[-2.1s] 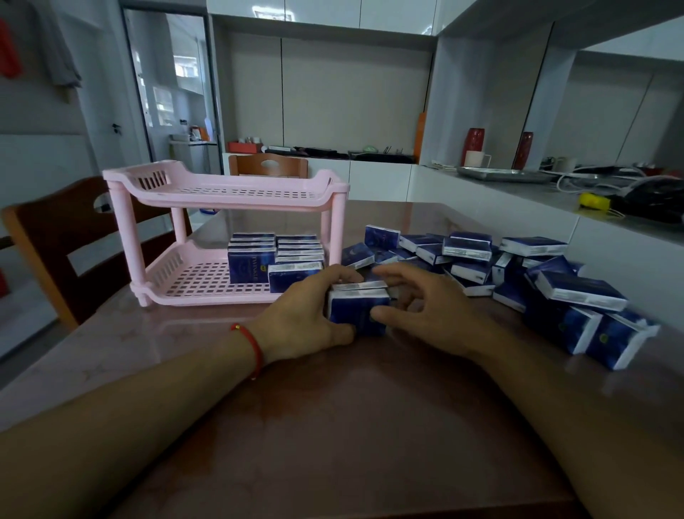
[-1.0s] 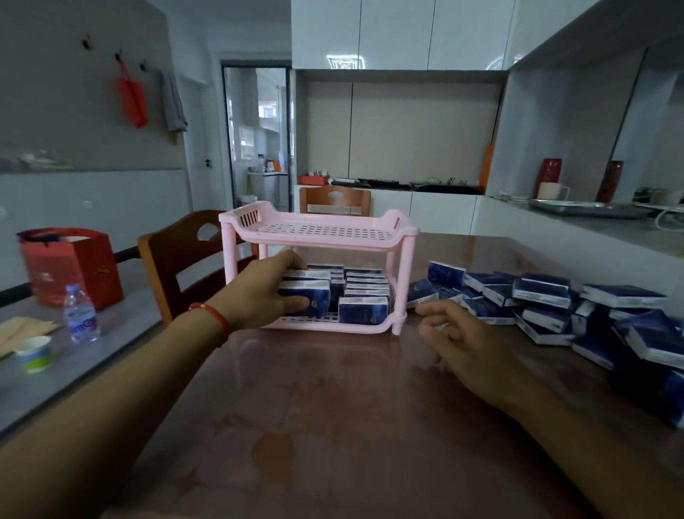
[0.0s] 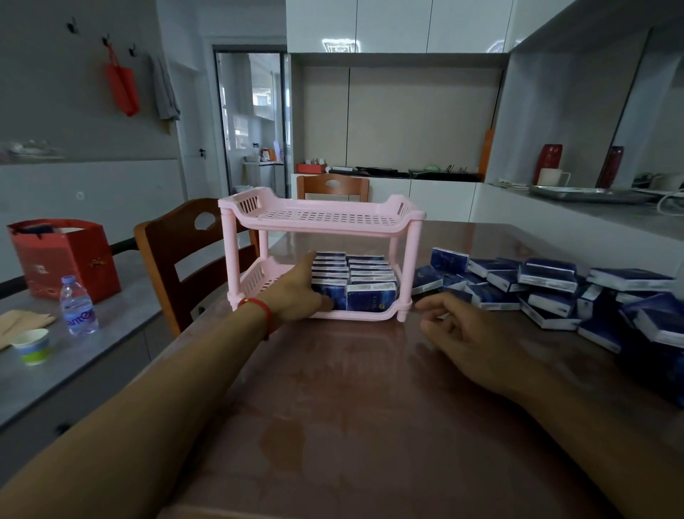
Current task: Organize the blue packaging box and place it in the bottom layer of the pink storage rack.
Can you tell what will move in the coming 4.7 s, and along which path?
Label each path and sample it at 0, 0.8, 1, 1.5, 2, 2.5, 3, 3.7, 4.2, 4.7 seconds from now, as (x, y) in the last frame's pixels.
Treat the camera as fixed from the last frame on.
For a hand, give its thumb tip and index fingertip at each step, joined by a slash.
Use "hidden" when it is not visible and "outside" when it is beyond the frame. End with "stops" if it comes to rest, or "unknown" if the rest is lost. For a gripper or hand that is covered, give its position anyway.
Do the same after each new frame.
blue box: (663, 326) (663, 326) (671, 325) (627, 361) (563, 362) (530, 346) (531, 333) (315, 262) (278, 244) (275, 244)
blue box: (677, 374) (677, 374) (676, 372) (672, 368) (668, 365) (582, 388) (530, 359) (300, 289) (268, 267) (270, 260)
left hand: (332, 306)/(330, 259) (462, 361)/(478, 347) (567, 360)/(582, 340) (643, 372)/(634, 302) (552, 350)/(556, 331) (517, 372)/(522, 332) (517, 376)/(521, 325) (247, 280)/(228, 260) (257, 294)/(235, 261) (262, 299)/(235, 260)
right hand: (424, 319)/(415, 306) (533, 347)/(530, 326) (655, 348)/outside (632, 361)/(625, 336) (674, 367)/(682, 348) (601, 381)/(595, 343) (543, 368)/(545, 316) (310, 292)/(323, 263) (282, 263)/(289, 243) (278, 257)/(293, 244)

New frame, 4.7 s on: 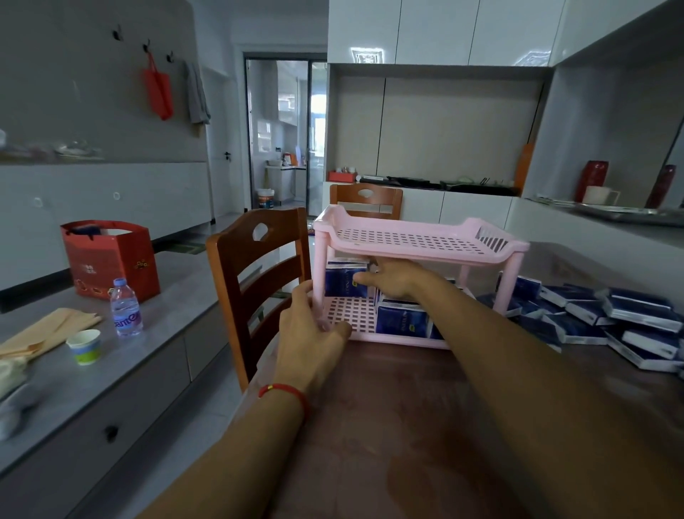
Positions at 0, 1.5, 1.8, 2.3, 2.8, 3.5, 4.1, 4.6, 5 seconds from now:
blue box: (348, 263) (358, 277) stops
blue box: (345, 280) (356, 293) stops
blue box: outside outside outside outside outside outside outside (625, 416) (485, 367)
blue box: outside outside outside outside outside outside (661, 425) (575, 423) (469, 387)
left hand: (348, 323)/(319, 281) (333, 324)/(305, 282) (378, 348)/(385, 328) (644, 417)/(664, 386) (666, 399)/(645, 364) (635, 395)/(638, 360) (683, 444)/(664, 385) (598, 448)/(581, 386) (442, 374)/(444, 336)
right hand: (354, 277)/(363, 263) (356, 289)/(358, 265) (471, 386)/(454, 365) outside outside outside outside (622, 446)/(596, 376) (488, 401)/(489, 357)

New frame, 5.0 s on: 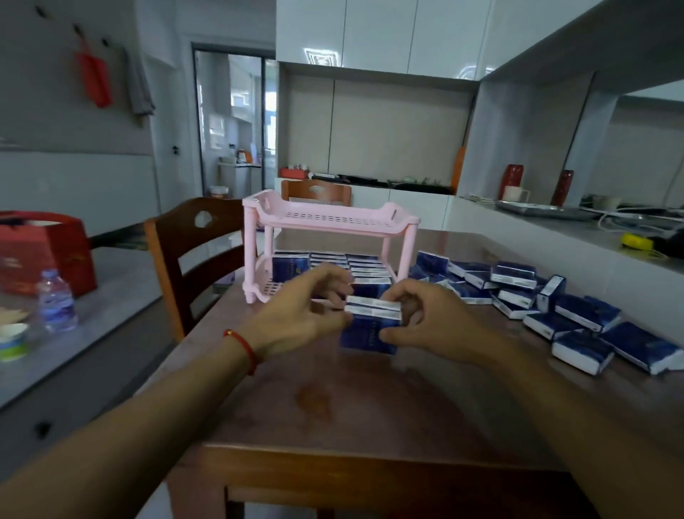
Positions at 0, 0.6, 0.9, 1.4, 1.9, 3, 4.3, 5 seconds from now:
blue box: (373, 305) (290, 245) (285, 256) (291, 264) stops
blue box: (370, 330) (281, 263) (283, 274) (287, 281) (283, 277) stops
blue box: (582, 352) (582, 352) (582, 352) (582, 352) (582, 352) (582, 352) (512, 335) (498, 325)
blue box: (639, 348) (639, 348) (639, 348) (639, 348) (639, 348) (639, 348) (633, 344) (523, 346)
left hand: (345, 317)/(347, 287) (275, 286)/(244, 254) (276, 287)/(246, 254) (277, 289)/(246, 256) (277, 291)/(247, 258) (326, 320)/(335, 301) (512, 319)/(515, 309) (519, 346)/(518, 311)
right hand: (380, 336)/(384, 303) (284, 264)/(300, 244) (284, 274)/(293, 251) (296, 274)/(311, 251) (298, 282)/(295, 253) (441, 332)/(424, 314) (630, 351)/(654, 335) (517, 377)/(522, 319)

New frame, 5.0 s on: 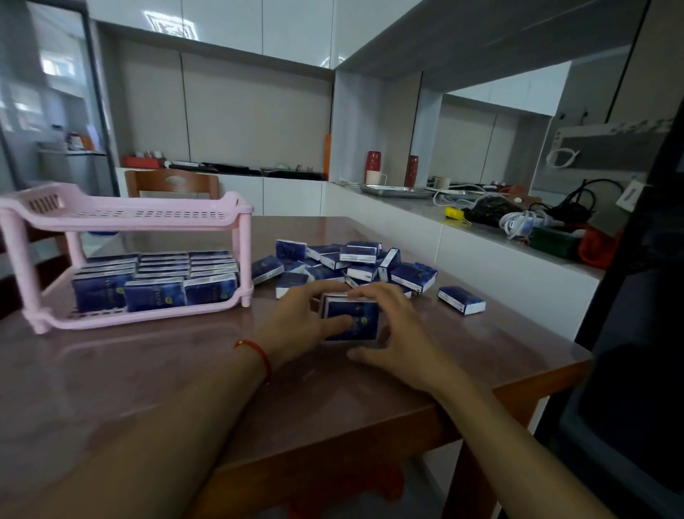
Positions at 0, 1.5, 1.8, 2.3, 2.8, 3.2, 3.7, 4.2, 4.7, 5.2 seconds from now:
blue box: (338, 303) (80, 268) (100, 277) (95, 283) stops
blue box: (352, 319) (76, 291) (92, 295) (93, 303) stops
blue box: (291, 284) (291, 284) (291, 284) (291, 284) (291, 284) (291, 284) (291, 284) (291, 284) (287, 290) (266, 306)
left hand: (349, 320)/(349, 287) (67, 311)/(15, 271) (76, 311)/(20, 274) (72, 316)/(20, 276) (72, 318)/(49, 283) (193, 310)/(202, 276) (202, 291)/(213, 267) (224, 300)/(238, 292) (244, 311)/(262, 292) (267, 307)/(266, 287)
right hand: (349, 348)/(348, 295) (97, 290)/(96, 265) (110, 297)/(115, 270) (108, 300)/(84, 274) (196, 317)/(175, 306) (302, 307)/(294, 301) (298, 309)/(293, 308) (305, 299)/(305, 280) (282, 303)/(290, 290) (275, 325)/(267, 287)

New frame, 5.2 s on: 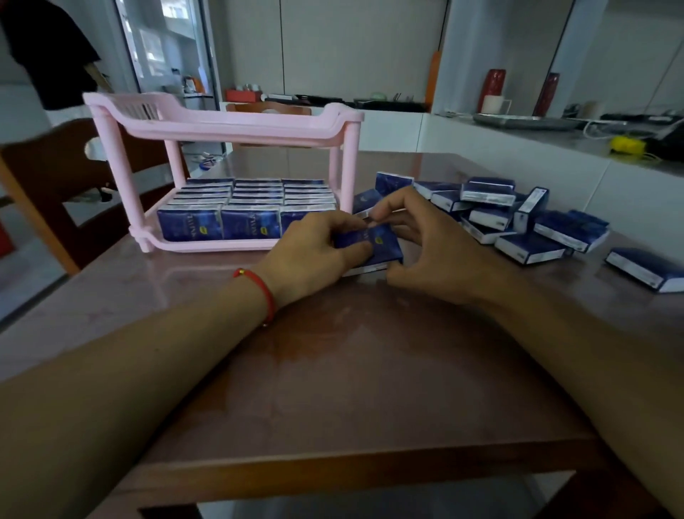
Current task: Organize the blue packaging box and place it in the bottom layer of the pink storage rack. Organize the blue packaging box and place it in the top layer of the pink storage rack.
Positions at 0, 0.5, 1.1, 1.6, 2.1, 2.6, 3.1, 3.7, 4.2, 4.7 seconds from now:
blue box: (369, 248) (349, 237) (347, 232) (344, 239) (355, 225) (346, 195) (308, 53) (301, 96) (305, 99) (307, 98)
blue box: (488, 190) (474, 193) (431, 223) (389, 255) (365, 245) (359, 206) (312, 59) (305, 103) stops
left hand: (371, 249)/(369, 224) (348, 243)/(349, 219) (347, 237)/(350, 212) (341, 246)/(355, 220) (364, 258)/(361, 217) (360, 221)/(348, 182) (267, 181)/(262, 130) (260, 188)/(264, 130) (263, 190)/(265, 131) (267, 189)/(266, 130)
right hand: (381, 273)/(374, 223) (470, 213)/(481, 183) (436, 216)/(412, 200) (385, 245)/(382, 230) (364, 235)/(374, 200) (371, 198)/(370, 170) (315, 41)/(323, 52) (301, 91)/(292, 75) (298, 111)/(293, 87) (297, 108)/(298, 94)

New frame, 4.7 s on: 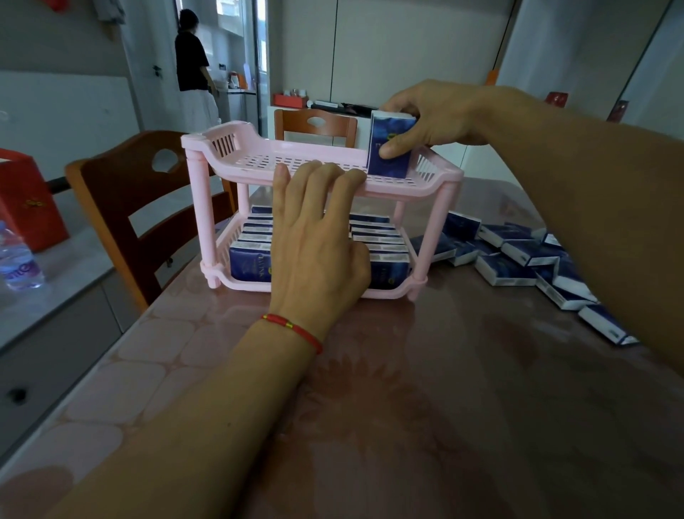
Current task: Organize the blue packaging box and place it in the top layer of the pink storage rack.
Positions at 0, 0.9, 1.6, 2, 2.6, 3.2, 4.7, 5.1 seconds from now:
blue box: (389, 139) (394, 118) (394, 118) (394, 118) (394, 118) (394, 118) hidden hidden
blue box: (504, 271) (504, 271) (497, 278) (516, 310) (508, 292) (507, 287) (397, 130) (394, 131)
blue box: (610, 324) (610, 324) (610, 324) (610, 324) (591, 302) (520, 292) (399, 150) (393, 155)
left hand: (349, 243)/(356, 181) (349, 250)/(363, 176) (442, 330)/(476, 290) (514, 331)/(513, 282) (509, 318)/(497, 278) (515, 304)/(498, 272) (394, 151)/(382, 114) (392, 160)/(376, 106)
right hand: (381, 152)/(378, 132) (475, 143)/(470, 133) (508, 293)/(482, 268) (494, 295)/(497, 255) (567, 274)/(568, 272) (551, 260)/(545, 231) (406, 107)/(406, 77) (398, 152)/(391, 105)

